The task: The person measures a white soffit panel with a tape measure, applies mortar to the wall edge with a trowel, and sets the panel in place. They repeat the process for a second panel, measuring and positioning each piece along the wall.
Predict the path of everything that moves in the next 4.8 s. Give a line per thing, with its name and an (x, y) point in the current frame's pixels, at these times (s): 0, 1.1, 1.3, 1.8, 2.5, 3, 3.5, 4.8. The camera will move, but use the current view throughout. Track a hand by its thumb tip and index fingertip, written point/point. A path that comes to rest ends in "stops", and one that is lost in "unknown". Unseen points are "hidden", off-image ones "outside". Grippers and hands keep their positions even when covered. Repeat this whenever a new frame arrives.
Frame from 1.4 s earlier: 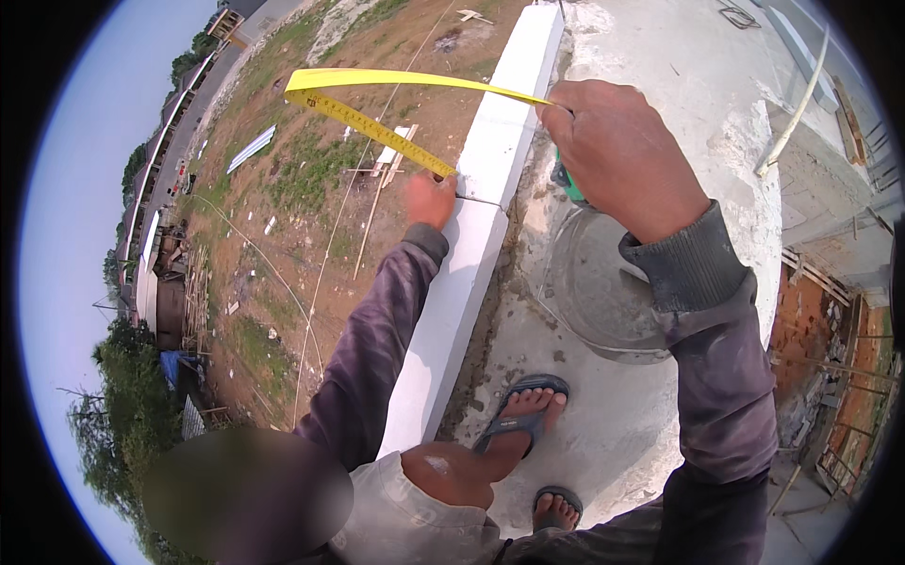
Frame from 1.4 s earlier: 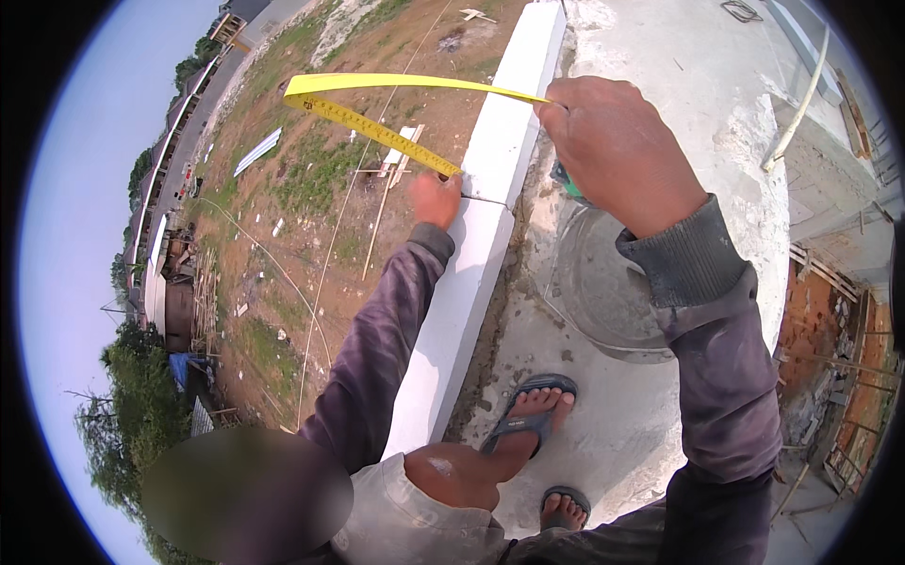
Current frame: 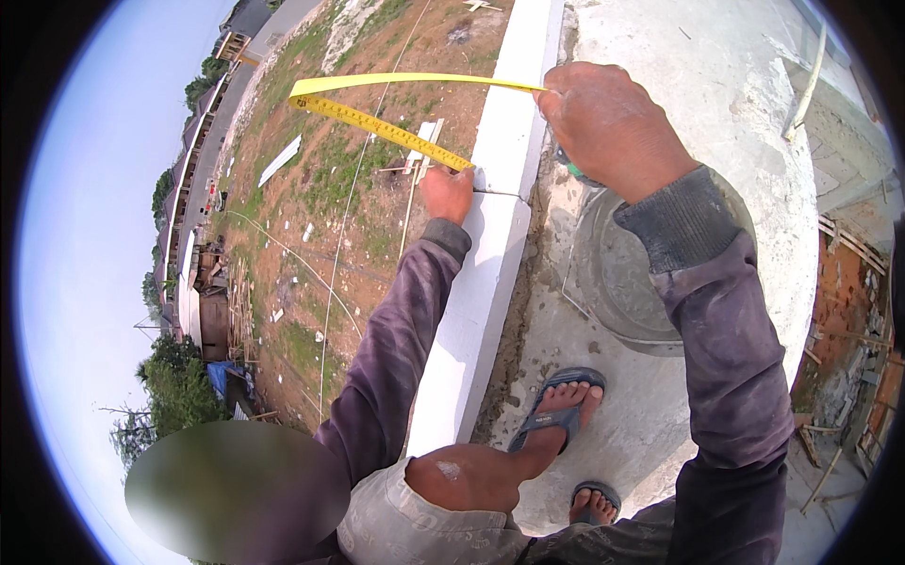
green and black tape measure with yellow blade: (573, 164) (814, 303) (791, 327) (745, 370) (716, 384) (687, 396) stops
left hand: (468, 171)/(458, 171) (575, 278)/(578, 267) (614, 319)/(625, 306) (574, 267)/(561, 238) (489, 329)/(444, 288) (446, 484)/(397, 452) (459, 492)/(416, 457) (418, 531)/(417, 523)
right hand: (552, 98)/(565, 99) (825, 264)/(811, 259) (802, 287)/(786, 292) (759, 334)/(753, 338) (686, 373)/(699, 350) (524, 300)/(515, 266) (504, 261)/(493, 225) (460, 441)/(450, 437)

